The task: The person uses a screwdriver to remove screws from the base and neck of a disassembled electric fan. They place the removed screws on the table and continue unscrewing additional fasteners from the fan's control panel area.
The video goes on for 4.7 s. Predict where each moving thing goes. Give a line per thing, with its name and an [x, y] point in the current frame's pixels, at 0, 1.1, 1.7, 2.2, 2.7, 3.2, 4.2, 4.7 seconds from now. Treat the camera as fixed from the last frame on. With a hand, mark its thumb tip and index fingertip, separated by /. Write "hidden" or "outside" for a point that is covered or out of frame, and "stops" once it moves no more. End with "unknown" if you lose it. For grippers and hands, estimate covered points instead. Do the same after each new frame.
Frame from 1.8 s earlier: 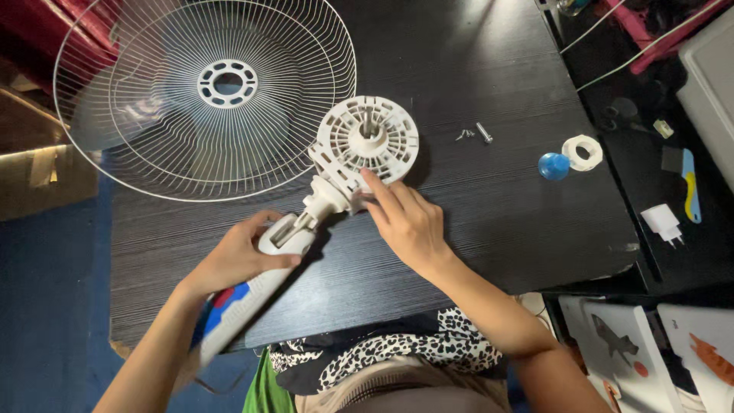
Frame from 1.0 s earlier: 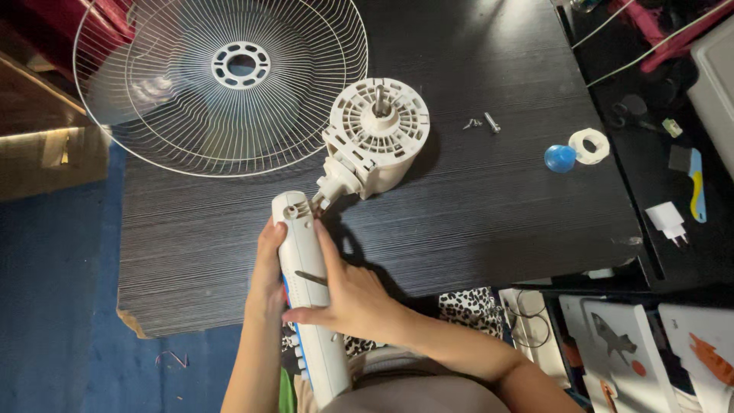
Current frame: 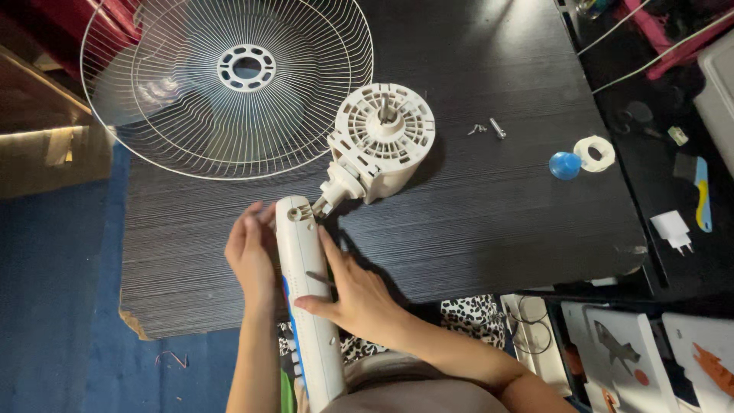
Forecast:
white fan column with control panel: [310, 303] [309, 293] [312, 271] [319, 266] [344, 288] [384, 276] [401, 282] [390, 283]
white fan motor housing: [382, 139] [382, 139] [382, 139] [382, 139] [404, 105] [398, 97] [404, 99] [404, 99]
black-handled screwdriver: hidden hidden hidden hidden [431, 311] [461, 234] [474, 185] [463, 223]
left hand: [254, 217]/[265, 202] [322, 238]/[269, 196] [328, 219]/[277, 180] [343, 212]/[311, 182] [342, 232]/[359, 212] [366, 214]/[380, 197] [405, 219]/[397, 172] [389, 224]/[366, 168]
right hand: [300, 306]/[328, 224] [517, 133]/[517, 131] [384, 185]/[399, 129] [408, 186]/[429, 147] [425, 307]/[428, 284] [447, 236]/[450, 216] [453, 200]/[469, 189] [461, 227]/[490, 214]

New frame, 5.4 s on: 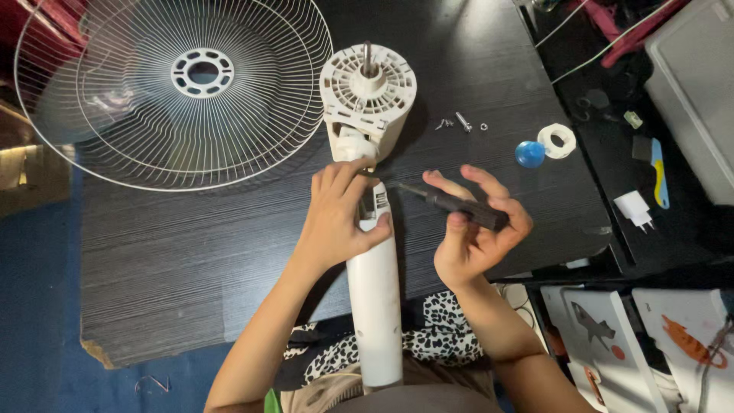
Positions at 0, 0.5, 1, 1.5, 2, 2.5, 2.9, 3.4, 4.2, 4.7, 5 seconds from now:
black-handled screwdriver: [454, 204] [454, 218] [451, 222] [444, 223] [458, 222] [435, 227] [403, 236] [408, 229] [423, 235] stops
left hand: [383, 219]/[375, 184] [395, 233]/[395, 199] [385, 210]/[390, 200] [385, 206]/[396, 200] [380, 200]/[395, 198] [378, 197]/[393, 197] [379, 193]/[390, 198] [377, 190]/[390, 195] [409, 239]/[420, 214] [415, 233]/[412, 212] [411, 238]/[417, 218]
right hand: [457, 217]/[493, 197] [459, 229]/[504, 209] [456, 231]/[488, 208] [443, 229]/[476, 205] [463, 231]/[501, 208] [439, 234]/[465, 215] [381, 252]/[400, 231] [387, 232]/[410, 216] [413, 243]/[416, 198] [428, 238]/[417, 225] [430, 242]/[418, 226]

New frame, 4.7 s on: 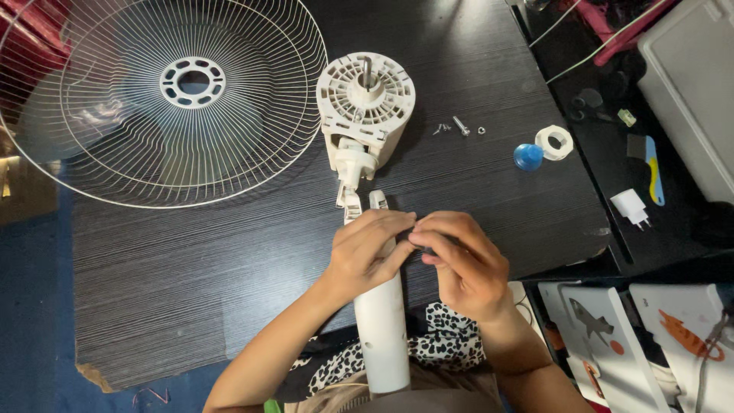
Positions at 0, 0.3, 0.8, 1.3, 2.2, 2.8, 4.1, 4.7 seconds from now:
left hand: [415, 239]/[412, 217] [410, 243]/[417, 224] [409, 248]/[416, 215] [409, 244]/[410, 224] [410, 248]/[412, 221] [404, 256]/[405, 228] [397, 242]/[351, 172] [396, 246]/[352, 184]
right hand: [428, 243]/[417, 232] [430, 248]/[418, 233] [437, 237]/[434, 227] [420, 268]/[430, 242] [429, 276]/[424, 252] [409, 282]/[415, 265] [414, 255]/[428, 240] [437, 239]/[436, 231]

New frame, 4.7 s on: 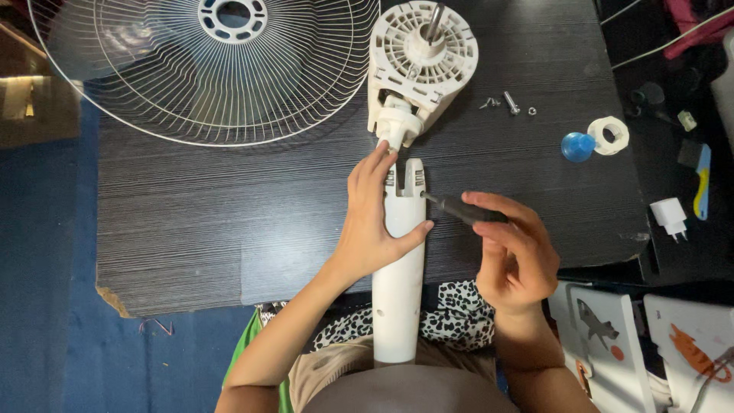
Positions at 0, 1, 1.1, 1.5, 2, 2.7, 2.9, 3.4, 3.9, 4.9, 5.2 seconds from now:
white fan column with control panel: [399, 264] [398, 262] [398, 262] [398, 264] [395, 264] [405, 273] [407, 271] [407, 286] [398, 288] [401, 244] [403, 238]
black-handled screwdriver: [466, 211] [469, 204] [477, 208] [420, 204] [410, 201] [403, 209] [401, 211] [397, 215] [388, 197] [407, 170] [410, 168]
left hand: [428, 226]/[393, 154] [422, 219]/[391, 153] [422, 219]/[388, 152] [424, 220]/[381, 152] [424, 221]/[383, 156] [399, 214]/[399, 197] [391, 219]/[398, 196] [393, 223]/[400, 199] [395, 200]/[399, 185] [400, 169]/[408, 148] [403, 168]/[407, 147]
right hand: [485, 227]/[485, 218] [487, 220]/[497, 208] [500, 224]/[513, 212] [429, 212]/[439, 204] [394, 219]/[407, 205] [385, 232]/[390, 201] [405, 227]/[391, 205] [405, 220]/[433, 160] [400, 209]/[421, 163] [440, 215]/[464, 147] [399, 192]/[430, 164]

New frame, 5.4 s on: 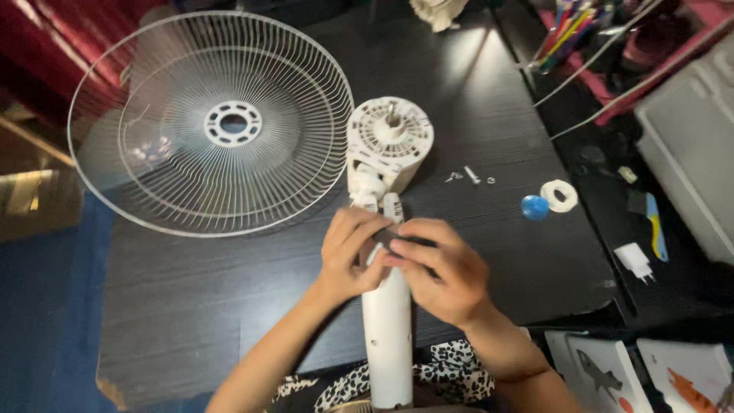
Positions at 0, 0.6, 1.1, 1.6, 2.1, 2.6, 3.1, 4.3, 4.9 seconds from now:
white fan column with control panel: [387, 303] [381, 289] [373, 284] [373, 284] [381, 283] [382, 282] [375, 277] stops
left hand: [394, 243]/[390, 218] [390, 254]/[396, 225] [381, 250]/[387, 228] [381, 258]/[386, 235] [381, 259]/[384, 233] [384, 258]/[385, 232] [386, 252]/[391, 217] [379, 241]/[380, 216] [387, 248]/[372, 210]
right hand: [395, 253]/[401, 241] [390, 256]/[389, 229] [395, 267]/[391, 230] [393, 291]/[394, 248] [387, 294]/[374, 246] [390, 287]/[381, 250] [399, 268]/[388, 227] [407, 278]/[398, 233] [409, 272]/[389, 248]

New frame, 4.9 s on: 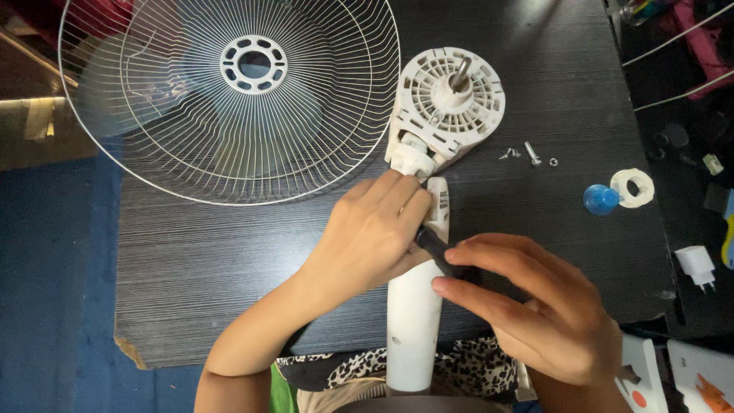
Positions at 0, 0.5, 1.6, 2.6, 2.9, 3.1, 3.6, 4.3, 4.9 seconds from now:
white fan column with control panel: [415, 285] [417, 295] [322, 291] [357, 298] [361, 278] [370, 260] [412, 232] stops
white fan motor housing: [446, 107] [446, 107] [446, 107] [446, 107] [446, 107] [453, 89] [469, 53] [461, 73] [461, 73]
black-handled screwdriver: [440, 252] [522, 212] [477, 209] [477, 209] [477, 209] [477, 209] [477, 209] [477, 209] [513, 236]
left hand: [434, 251]/[424, 206] [408, 323]/[389, 254] [347, 310]/[347, 259] [381, 313]/[354, 240] [382, 290]/[352, 224] [392, 270]/[361, 218] [422, 236]/[413, 203] [409, 234]/[414, 201] [409, 232]/[412, 196]
right hand: [464, 295]/[449, 272] [545, 231]/[562, 221] [430, 210]/[411, 198] [443, 215]/[431, 200] [498, 218]/[488, 202] [551, 207]/[545, 187] [557, 160]/[555, 135] [592, 146]/[601, 116] [507, 236]/[520, 227]

